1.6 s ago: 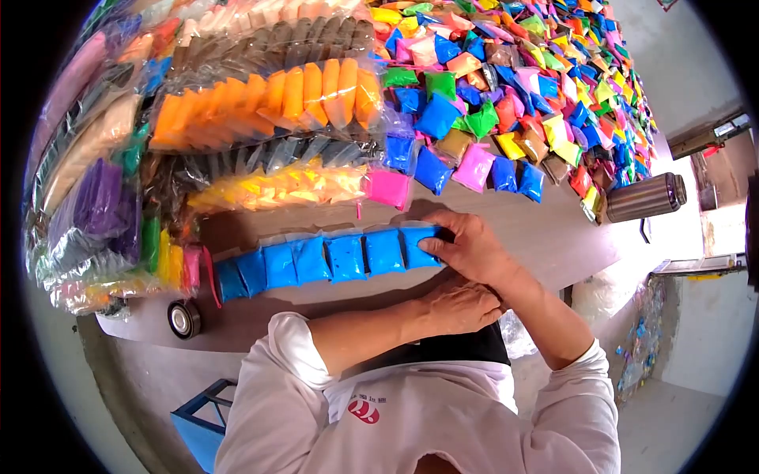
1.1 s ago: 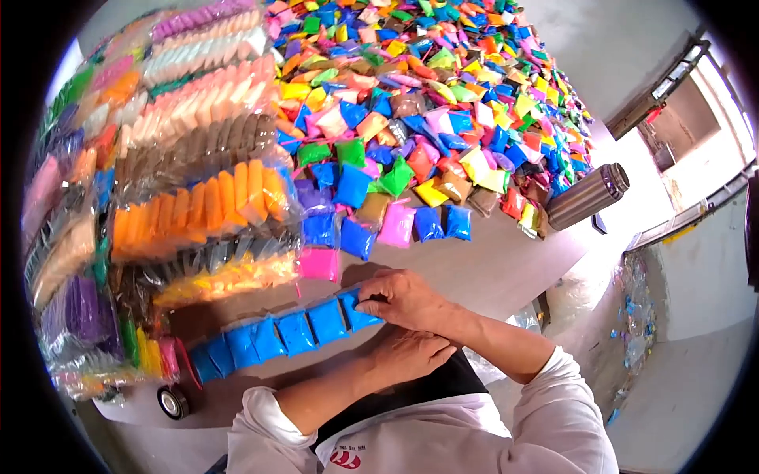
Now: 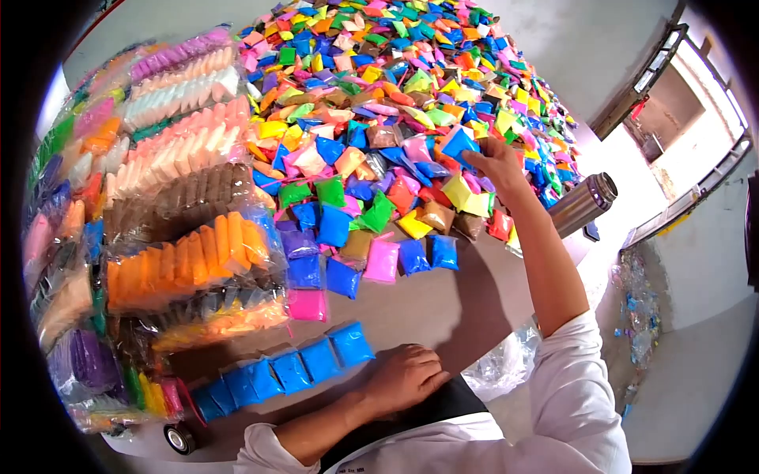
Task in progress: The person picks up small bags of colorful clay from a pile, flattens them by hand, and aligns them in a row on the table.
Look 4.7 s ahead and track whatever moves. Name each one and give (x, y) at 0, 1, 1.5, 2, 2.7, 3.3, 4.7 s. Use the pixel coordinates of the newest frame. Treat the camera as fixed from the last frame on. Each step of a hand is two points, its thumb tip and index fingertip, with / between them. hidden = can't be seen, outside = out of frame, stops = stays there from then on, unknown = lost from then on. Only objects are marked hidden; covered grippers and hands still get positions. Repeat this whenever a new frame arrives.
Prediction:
blue clay bag: (459, 146) (451, 347) (447, 316) (381, 331) stops
left hand: (444, 375)/(434, 374) (443, 370)/(440, 363) (440, 379)/(436, 375) (440, 380)/(434, 377) (445, 377)/(438, 374) (443, 378)/(436, 375) (445, 361)/(448, 357)
right hand: (464, 156)/(468, 152) (452, 349)/(443, 345) (450, 314)/(446, 311) (382, 332)/(387, 320) (434, 194)/(436, 171) (431, 149)/(428, 138) (458, 357)/(460, 329)

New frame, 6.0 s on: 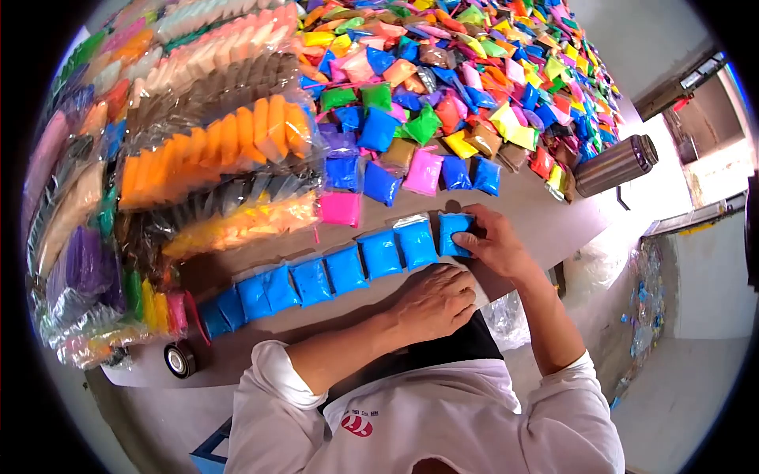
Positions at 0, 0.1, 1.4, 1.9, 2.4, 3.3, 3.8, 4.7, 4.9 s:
right hand: (455, 239)/(458, 226) (454, 239)/(459, 218) (263, 371)/(247, 337) (230, 366)/(226, 323) (269, 359)/(274, 312) (401, 291)/(420, 259) (394, 293)/(412, 261) (425, 114)/(428, 95) (415, 102)/(417, 82)

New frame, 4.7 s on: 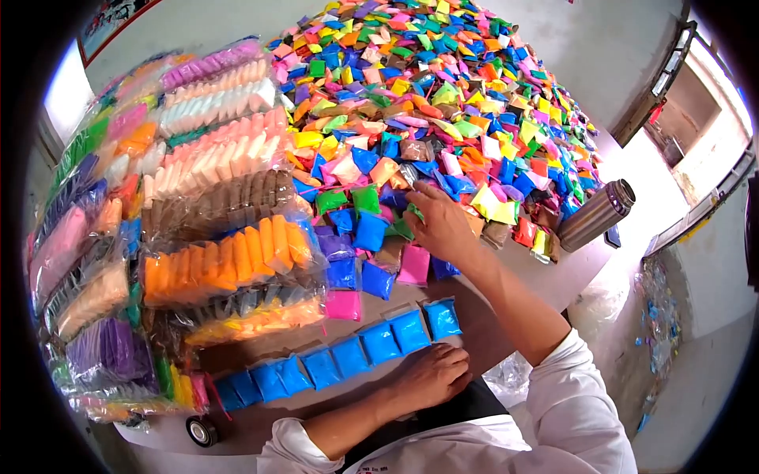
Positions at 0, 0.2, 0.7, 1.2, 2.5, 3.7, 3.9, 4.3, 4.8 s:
right hand: (409, 216)/(410, 196) (400, 204)/(399, 184) (396, 203)/(394, 183) (438, 184)/(443, 172) (450, 155)/(451, 139) (449, 201)/(432, 183) (445, 202)/(433, 189) (425, 161)/(427, 132) (423, 163)/(421, 146)

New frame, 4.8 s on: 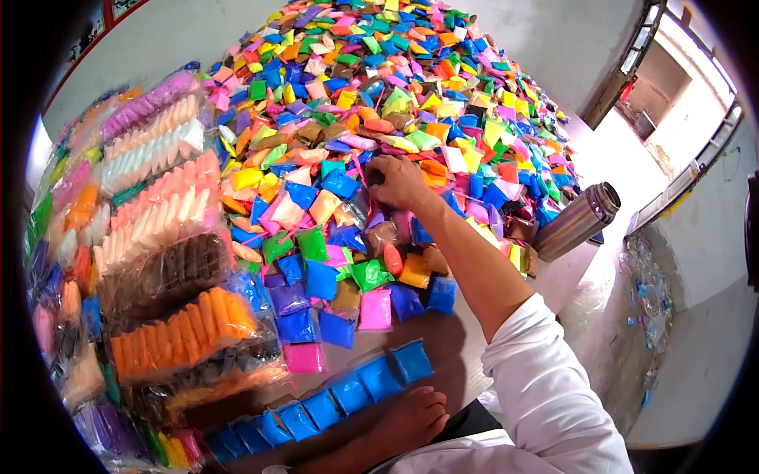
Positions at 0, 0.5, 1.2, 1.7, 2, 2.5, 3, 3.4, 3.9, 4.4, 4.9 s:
blue clay bag: hidden hidden (468, 118) (483, 272) (449, 404) (448, 403) (451, 401) (460, 340) (443, 345) stops
right hand: (374, 189)/(370, 168) (459, 127)/(460, 129) (463, 110)/(470, 110) (483, 262)/(474, 256) (447, 399)/(441, 394) (452, 402)/(443, 396) (454, 404)/(443, 394) (461, 342)/(459, 337) (447, 350)/(456, 344) (473, 285)/(474, 283) (477, 135)/(473, 126)

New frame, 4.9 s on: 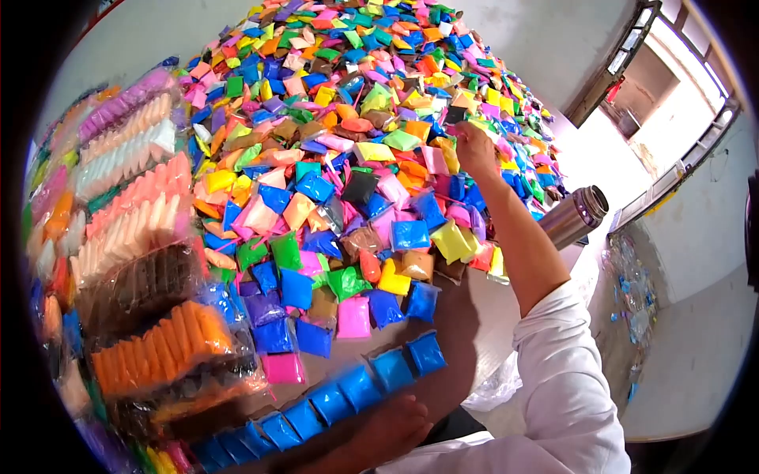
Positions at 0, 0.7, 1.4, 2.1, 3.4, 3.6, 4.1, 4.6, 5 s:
blue clay bag: hidden hidden (457, 384) (432, 418) (426, 409) (419, 414) (421, 421) (426, 421) (420, 425)
left hand: (428, 429)/(423, 429) (427, 429)/(423, 427) (420, 427)/(423, 420) (428, 423)/(419, 416) (410, 408)/(416, 409) (425, 431)/(429, 406) (437, 437)/(429, 420) (433, 433)/(432, 416) (434, 436)/(421, 421)
right hand: (460, 134)/(456, 125) (444, 93)/(445, 89) (471, 362)/(462, 356) (449, 422)/(438, 408) (442, 421)/(433, 417) (443, 421)/(433, 411) (444, 416)/(440, 409) (454, 412)/(445, 411) (444, 427)/(443, 423)

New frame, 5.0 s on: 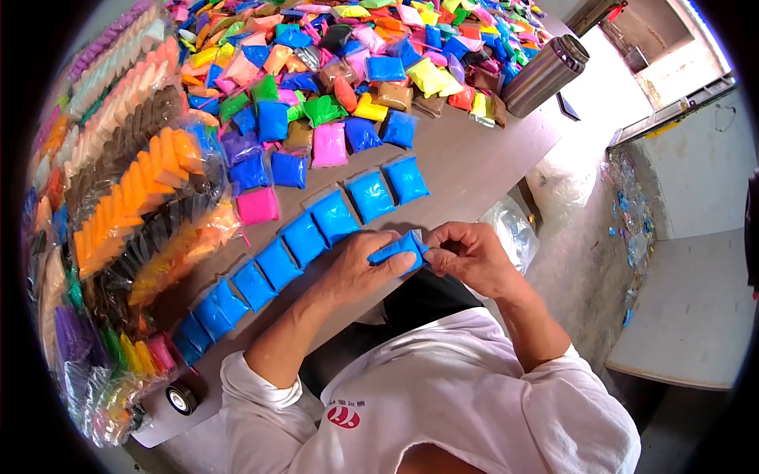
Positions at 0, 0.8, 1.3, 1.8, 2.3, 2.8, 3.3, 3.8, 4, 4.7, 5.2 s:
blue clay bag: (400, 252) (399, 251) (399, 251) (406, 250) (435, 229) hidden hidden hidden hidden hidden hidden
blue clay bag: hidden hidden hidden hidden hidden hidden hidden (503, 15) (488, 4) (441, 146) (404, 221)
left hand: (415, 261)/(402, 254) (406, 251)/(407, 257) (407, 254)/(401, 256) (411, 259)/(414, 248) (411, 268)/(405, 264) (411, 266)/(407, 263) (410, 265)/(402, 267) (413, 258)/(403, 261) (413, 262)/(407, 262) (400, 248)/(402, 254) (401, 243)/(406, 236)
right hand: (427, 255)/(426, 254) (433, 240)/(427, 250) (429, 248)/(427, 254) (424, 253)/(423, 257) (437, 199)/(437, 199) (493, 41)/(486, 37) (505, 24)/(511, 28) (501, 16)/(511, 18) (488, 4)/(492, 2) (444, 154)/(438, 143) (423, 222)/(407, 221)

